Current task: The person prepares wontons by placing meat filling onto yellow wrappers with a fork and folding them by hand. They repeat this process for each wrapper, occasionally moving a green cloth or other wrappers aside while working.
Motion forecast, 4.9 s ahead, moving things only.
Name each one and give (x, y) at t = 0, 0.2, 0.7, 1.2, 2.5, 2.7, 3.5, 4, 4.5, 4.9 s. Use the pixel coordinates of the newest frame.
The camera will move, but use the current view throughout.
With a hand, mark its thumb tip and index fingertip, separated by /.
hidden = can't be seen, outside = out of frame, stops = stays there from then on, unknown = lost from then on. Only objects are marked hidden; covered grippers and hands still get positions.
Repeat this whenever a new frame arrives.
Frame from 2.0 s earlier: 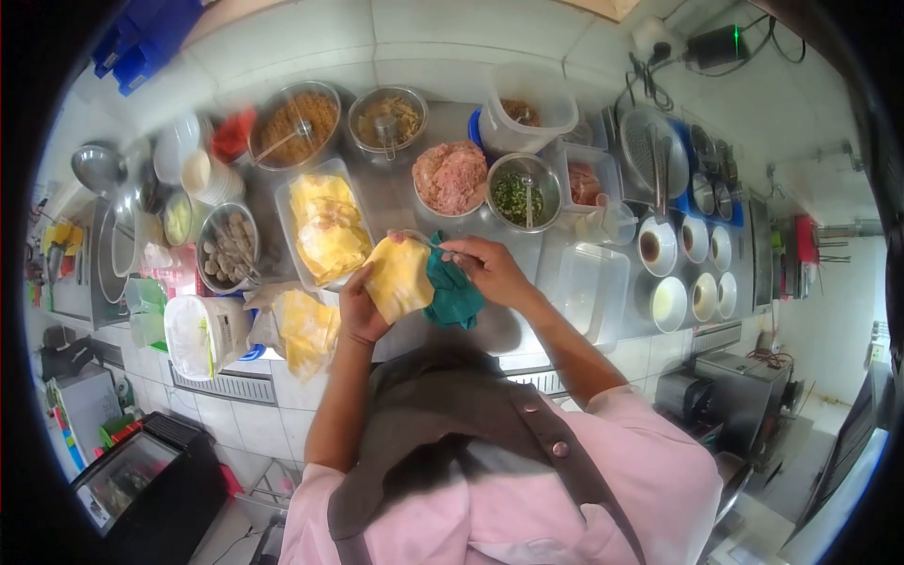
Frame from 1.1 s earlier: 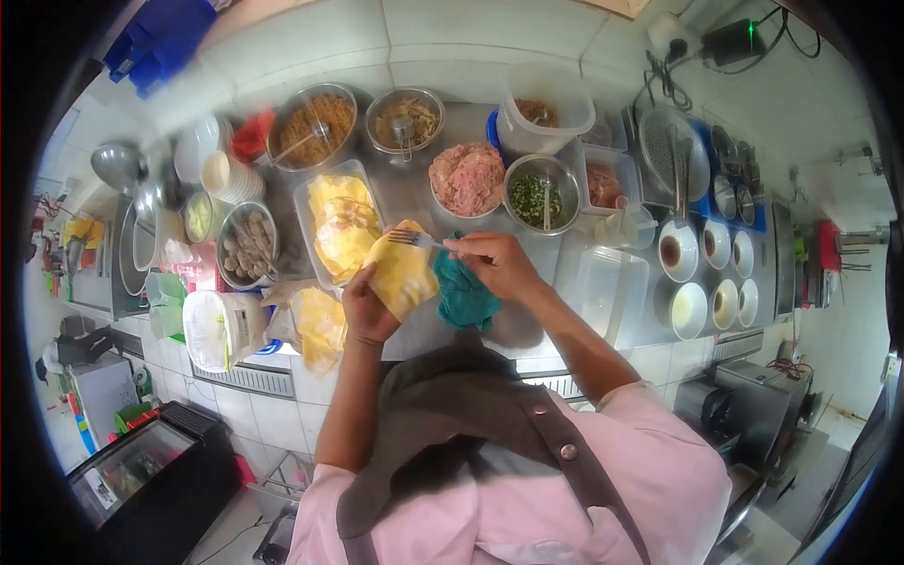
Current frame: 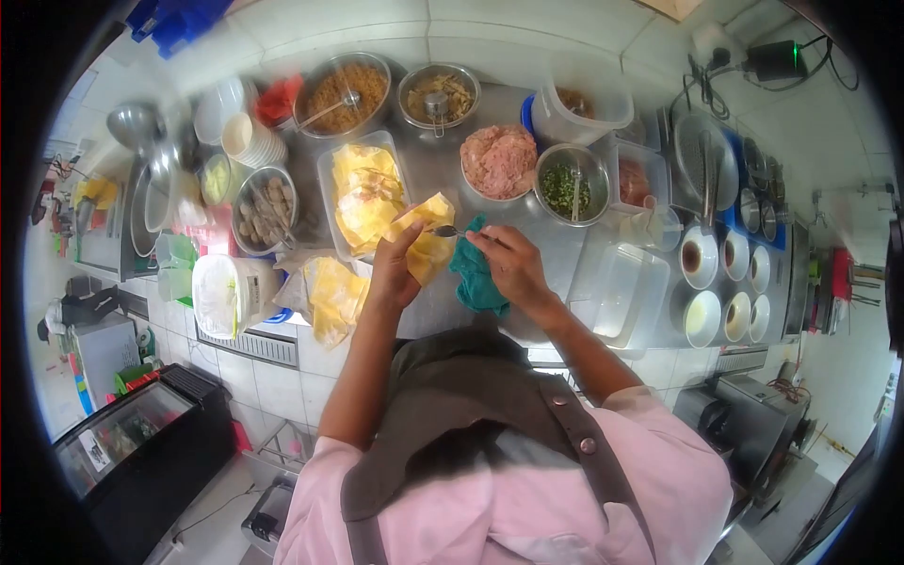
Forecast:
metal fork: (452, 232) (446, 237) (455, 237) (346, 272) (359, 265) (423, 219) (529, 194) (530, 196) (523, 212) (505, 206)
yellow wonton wrapper: (422, 237) (413, 238) (386, 244) (369, 267) (361, 229) (361, 229) hidden hidden hidden hidden
yellow wonton wrapper: hidden hidden hidden hidden (380, 297) (406, 258) (408, 242) (389, 233) (414, 234) (415, 237)
left hand: (412, 222)/(421, 204) (419, 232)/(412, 214) (384, 247)/(372, 223) (341, 269)/(369, 249) (347, 261)/(386, 241) (352, 257)/(401, 235) (348, 245)/(396, 216) (342, 235)/(379, 208) (381, 226)/(407, 214) (385, 230)/(411, 218)
right hand: (486, 249)/(471, 235) (480, 254)/(466, 239) (483, 252)/(472, 239) (376, 275)/(376, 265) (374, 301)/(376, 285) (419, 252)/(425, 231) (528, 220)/(523, 200) (537, 228)/(530, 204) (540, 229)/(528, 219) (521, 223)/(512, 208)

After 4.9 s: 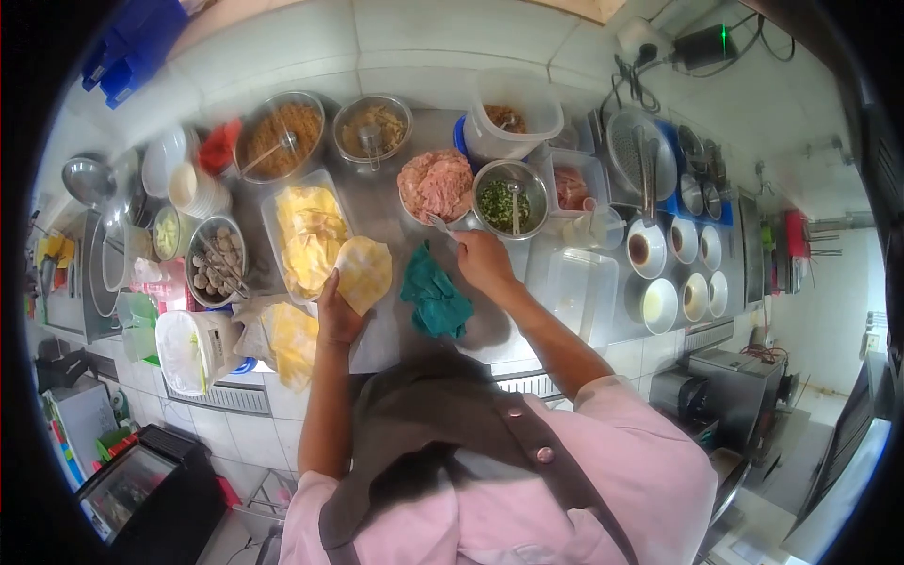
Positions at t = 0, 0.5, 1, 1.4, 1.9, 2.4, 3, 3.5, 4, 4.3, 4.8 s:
metal fork: (446, 230) (429, 235) (405, 252) (441, 239) (465, 224) (439, 233) (415, 250) (395, 258) (345, 297) (332, 323) (274, 360)
yellow wonton wrapper: (363, 273) (372, 267) (376, 280) (368, 276) (372, 281) (377, 281) (378, 284) (364, 281) (314, 305) (298, 327) (291, 384)
left hand: (333, 270)/(356, 254) (329, 262)/(366, 247) (309, 272)/(368, 246) (310, 270)/(365, 244) (328, 269)/(372, 254) (337, 268)/(377, 256) (323, 272)/(378, 253) (311, 280)/(357, 256) (303, 306)/(311, 281) (298, 327)/(294, 311) (267, 373)/(275, 347)
right hand: (463, 245)/(453, 231) (448, 250)/(437, 238) (441, 265)/(419, 250) (473, 253)/(452, 239) (480, 253)/(469, 237) (455, 243)/(446, 243) (454, 267)/(433, 251) (427, 271)/(413, 258) (382, 302)/(361, 296) (361, 326)/(343, 321) (280, 393)/(284, 370)

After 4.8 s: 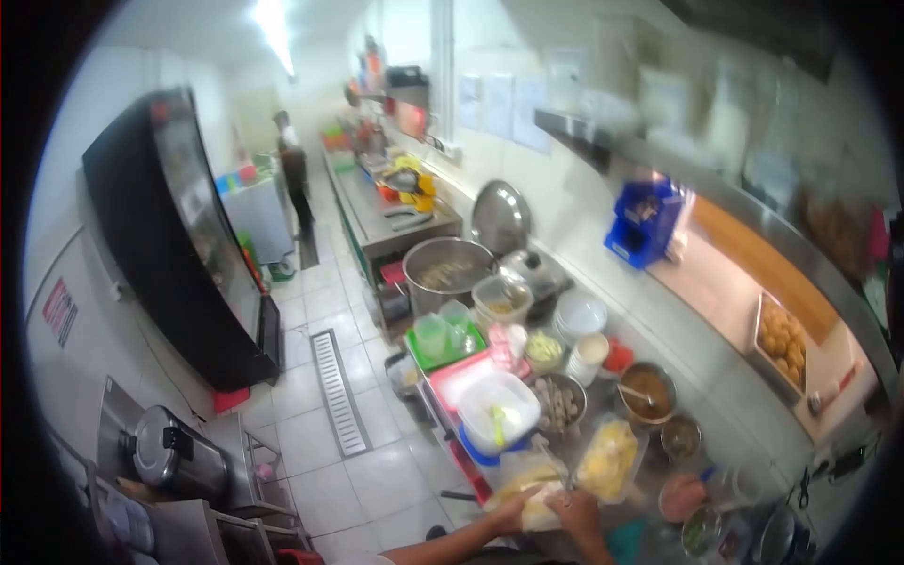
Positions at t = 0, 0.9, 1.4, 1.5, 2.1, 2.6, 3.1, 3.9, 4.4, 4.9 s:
metal fork: (568, 487) (614, 503) (634, 508) (648, 522) (680, 522) (673, 523) (673, 512) (663, 517) (665, 522) (674, 519)
yellow wonton wrapper: (544, 506) (611, 458) (617, 475) (617, 475) hidden hidden hidden hidden hidden hidden
yellow wonton wrapper: hidden (498, 488) (583, 491) (598, 494) (627, 524) (621, 520) (624, 522) (652, 518) (655, 517) (659, 516)
left hand: (538, 485)/(553, 481) (490, 470)/(512, 473) (570, 463)/(590, 456) (585, 467)/(608, 468) (625, 504)/(638, 502) (618, 508)/(628, 509) (620, 505)/(630, 509) (652, 501)/(663, 503) unknown
right hand: (545, 503)/(556, 497) (586, 464)/(594, 452) (632, 519)/(619, 522) (645, 528)/(636, 527) (669, 541)/(679, 525) (672, 537)/(669, 528) (678, 526)/(678, 516) (661, 543)/(669, 523) (665, 548)/(673, 527) (677, 542)/(683, 522)

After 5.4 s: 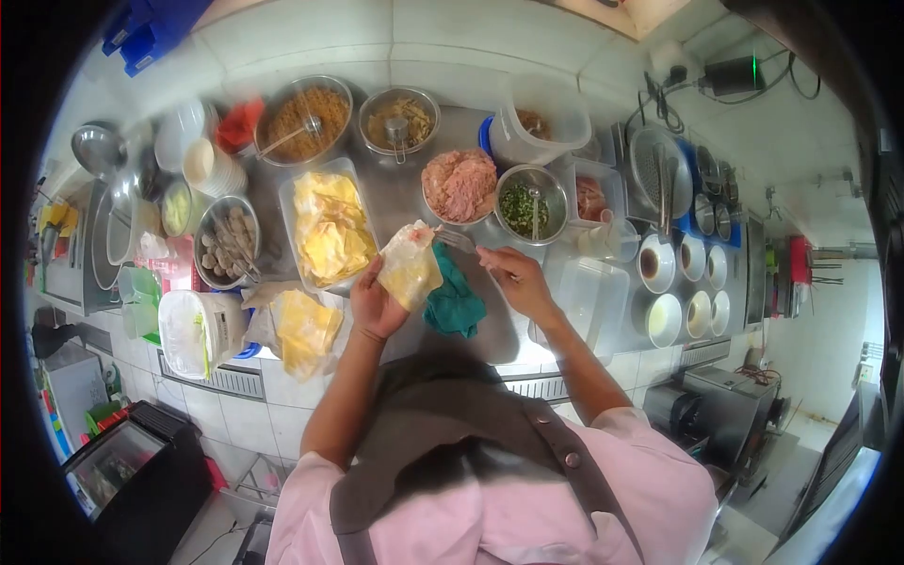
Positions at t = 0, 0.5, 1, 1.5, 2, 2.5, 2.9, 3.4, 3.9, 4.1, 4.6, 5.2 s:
metal fork: (465, 244) (472, 225) (455, 225) (461, 234) (453, 249) (455, 261) (450, 265) (423, 279) (428, 265) (357, 267) (386, 231) (444, 261)
yellow wonton wrapper: (410, 266) (428, 253) (428, 246) (428, 260) (419, 271) (403, 280) (396, 283) (386, 285) (369, 292) (356, 294) (331, 253) (337, 251)
left hand: (377, 254)/(409, 235) (404, 238)/(430, 225) (406, 235)/(426, 222) (406, 254)/(426, 236) (396, 272)/(423, 240) (376, 280)/(407, 251) (362, 283)/(394, 253) (373, 280)/(379, 257) (372, 292)/(365, 281) (359, 299)/(354, 283) (355, 274)/(320, 246) (302, 364)/(278, 362)
right hand: (498, 271)/(477, 250) (487, 248)/(477, 231) (476, 235)/(463, 225) (483, 247)/(470, 239) (484, 267)/(460, 247) (498, 280)/(468, 260) (494, 280)/(467, 265) (452, 296)/(435, 283) (430, 290)/(430, 271) (365, 291)/(365, 275) (387, 250)/(389, 243) (448, 271)/(445, 266)

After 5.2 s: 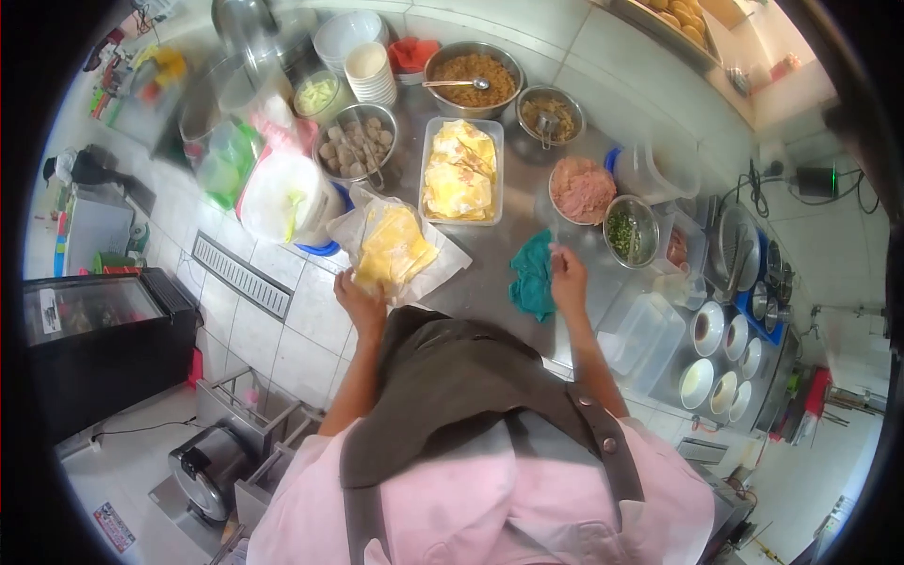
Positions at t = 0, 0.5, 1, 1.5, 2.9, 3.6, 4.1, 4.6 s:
metal fork: (554, 243) (412, 249) (403, 218) (420, 241) (441, 266) (456, 282) (446, 262) (446, 259)
yellow wonton wrapper: (394, 247) (373, 273) (384, 253) (386, 244) hidden hidden hidden hidden
left hand: (375, 282)/(352, 269) (373, 289)/(368, 273) (372, 262)/(363, 252) (399, 266)/(393, 251) (223, 252)/(230, 248) (389, 238)/(379, 231) (408, 239)/(396, 223) (409, 245)/(405, 224)
right hand: (555, 252)/(552, 248) (406, 263)/(415, 267) (393, 244)/(405, 226) (409, 254)/(421, 245) (434, 275)/(443, 277) (442, 275)/(439, 285) (442, 258)/(440, 262) (443, 260)/(439, 258)

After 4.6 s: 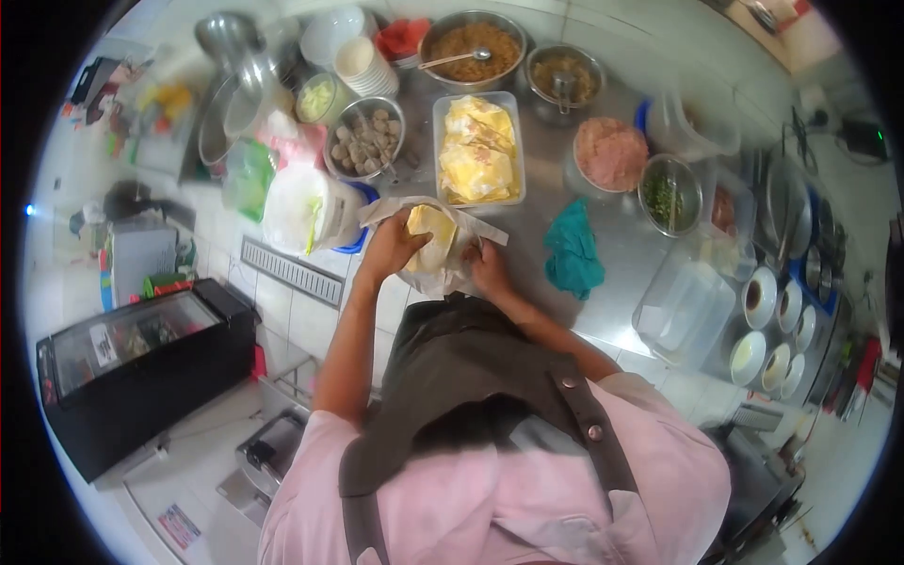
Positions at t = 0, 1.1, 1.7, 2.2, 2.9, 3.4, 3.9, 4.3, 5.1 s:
metal fork: (475, 243) (397, 280) (645, 180) (627, 198) (617, 206) (608, 213) (603, 211) (606, 209) (582, 215)
stack of yellow wonton wrappers: (429, 237) (371, 276) (489, 230) (544, 220) (564, 213) (557, 216) stops
left hand: (430, 238)/(423, 216) (329, 271)/(364, 255) (454, 223)/(487, 206) (524, 207)/(548, 201) (536, 201)/(571, 190) (525, 201)/(563, 192) (527, 197)/(566, 185) (530, 202)/(564, 194) (560, 200)/(570, 192)
right hand: (470, 245)/(468, 243) (380, 291)/(389, 273) (638, 206)/(646, 176) (614, 220)/(621, 201) (622, 234)/(619, 205) (628, 253)/(621, 221) (614, 238)/(608, 223) (615, 231)/(612, 213) (596, 247)/(591, 223)

